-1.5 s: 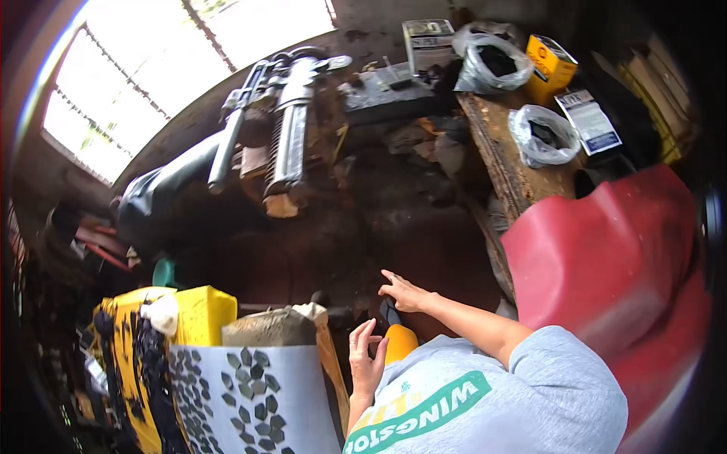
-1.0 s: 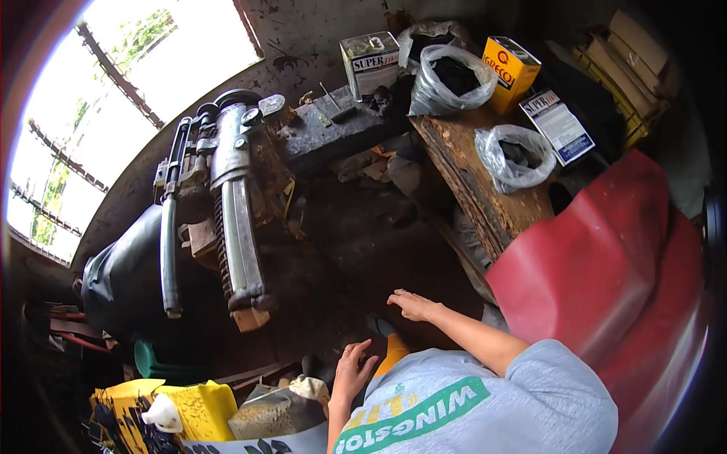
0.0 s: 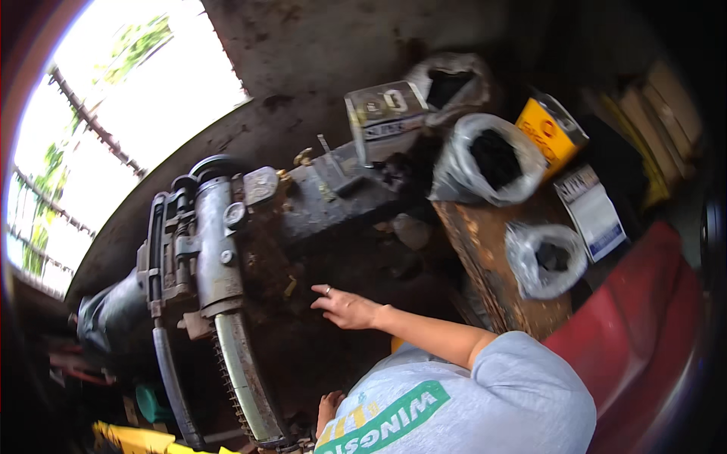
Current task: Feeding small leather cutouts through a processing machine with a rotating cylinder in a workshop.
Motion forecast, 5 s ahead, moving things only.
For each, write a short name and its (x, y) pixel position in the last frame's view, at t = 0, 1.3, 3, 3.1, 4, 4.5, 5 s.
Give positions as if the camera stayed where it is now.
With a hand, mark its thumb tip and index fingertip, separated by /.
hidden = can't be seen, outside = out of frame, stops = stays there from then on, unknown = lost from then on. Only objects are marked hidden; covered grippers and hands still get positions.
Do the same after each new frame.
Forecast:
thin metal rod tool with a glue-coated tip: (331, 154) (331, 154) (348, 150) (348, 151) (350, 122) (267, 125) (235, 363)
left hand: (345, 396)/(341, 392) (383, 417)/(386, 415) (376, 407)/(380, 407) (376, 408)/(381, 407) (372, 404)/(374, 404) outside (240, 430)/(199, 438)
right hand: (328, 314)/(315, 305) (237, 216)/(256, 187) (352, 172)/(354, 160) (352, 173)/(355, 160) (353, 137)/(357, 129) (270, 143)/(254, 134) (247, 310)/(225, 335)

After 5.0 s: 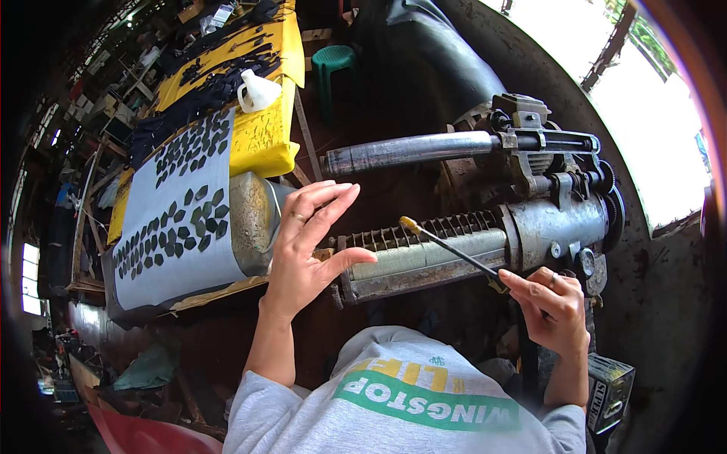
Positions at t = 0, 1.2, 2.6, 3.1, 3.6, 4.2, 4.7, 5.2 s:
thin metal rod tool with a glue-coated tip: (454, 252) (392, 243) (590, 327) (605, 323) (597, 319) stops
left hand: (373, 257)/(356, 192) (299, 233)/(299, 207) (327, 205)/(333, 195) (319, 208)/(324, 200) (347, 209)/(355, 211) (359, 260)/(352, 232) (361, 233)/(357, 232) (360, 246)/(354, 233)
right hand: (519, 291)/(505, 273) (461, 270)/(437, 255) (575, 334)/(583, 334) (598, 322)/(608, 318) (607, 268)/(618, 263) (608, 260)/(617, 262) stops

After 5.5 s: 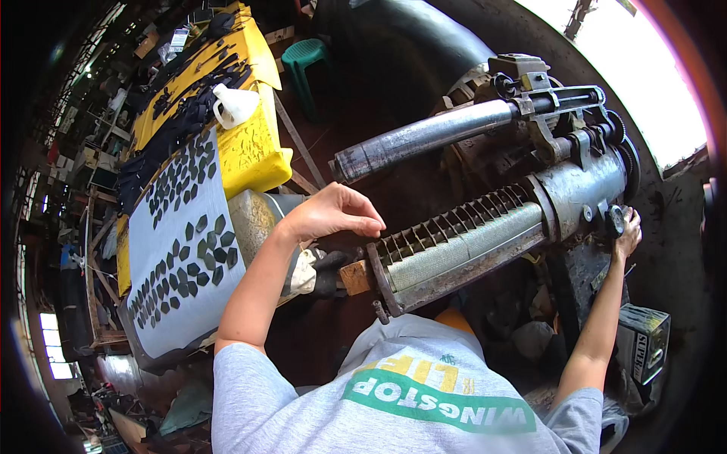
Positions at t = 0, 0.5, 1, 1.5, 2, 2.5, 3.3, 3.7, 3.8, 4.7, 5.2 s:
left hand: (379, 231)/(379, 226) (382, 253)/(389, 241) (385, 253)/(385, 243) (373, 221)/(374, 227) (355, 186)/(356, 183) (406, 254)/(396, 233) (405, 261)/(391, 235) (399, 238)/(393, 235) (398, 249)/(393, 237) (392, 255)/(390, 238) (386, 243)/(394, 235)

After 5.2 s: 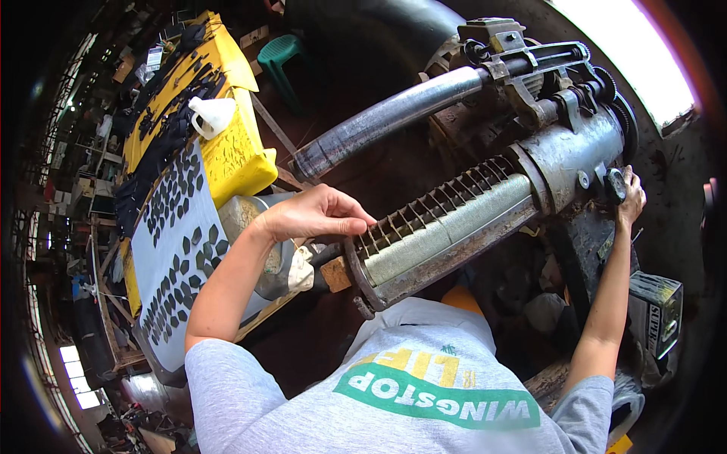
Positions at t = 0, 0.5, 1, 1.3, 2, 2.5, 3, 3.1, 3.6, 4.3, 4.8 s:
left hand: (366, 237)/(375, 226) (355, 256)/(359, 241) (358, 263)/(369, 248) (362, 267)/(368, 254) (359, 261)/(357, 251) (359, 258)/(359, 248) (368, 254)/(360, 247) (367, 252)/(361, 247) (368, 240)/(359, 236) (323, 198)/(318, 219) (359, 254)/(362, 240)
right hand: (626, 175)/(629, 168) (631, 188)/(628, 163) (632, 192)/(628, 163) (630, 189)/(628, 164) (622, 170)/(627, 170) (625, 175)/(627, 166) (631, 183)/(629, 165) (631, 184)/(629, 165) (630, 180)/(631, 169) (629, 173)/(631, 170) (630, 182)/(630, 168)

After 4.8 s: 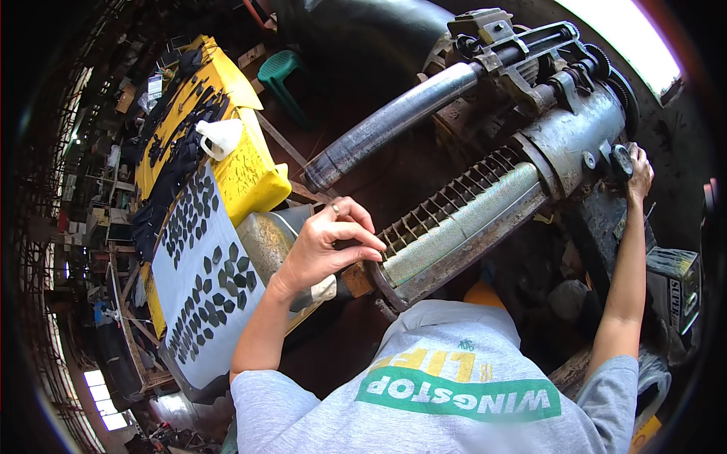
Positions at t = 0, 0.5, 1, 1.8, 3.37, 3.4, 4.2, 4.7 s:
left hand: (377, 257)/(379, 243) (397, 260)/(397, 252) (410, 254)/(406, 249) (389, 259)/(385, 255) (356, 214)/(358, 211) (357, 217)/(361, 212) (366, 215)/(363, 215) (367, 220)/(370, 206)
right hand: (636, 156)/(634, 142) (631, 151)/(633, 137) (627, 143)/(635, 136) (629, 146)/(632, 149) (637, 151)/(637, 145) (636, 148)/(638, 145) (634, 156)/(634, 145) (635, 160)/(633, 146)

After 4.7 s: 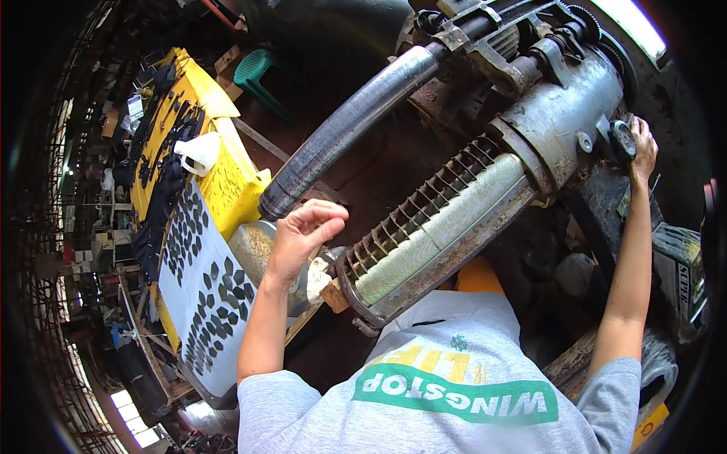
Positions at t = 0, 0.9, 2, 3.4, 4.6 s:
left hand: (341, 230)/(343, 215) (353, 269)/(361, 259) (365, 270)/(365, 266) (370, 265)/(364, 263) (355, 254)/(353, 247)

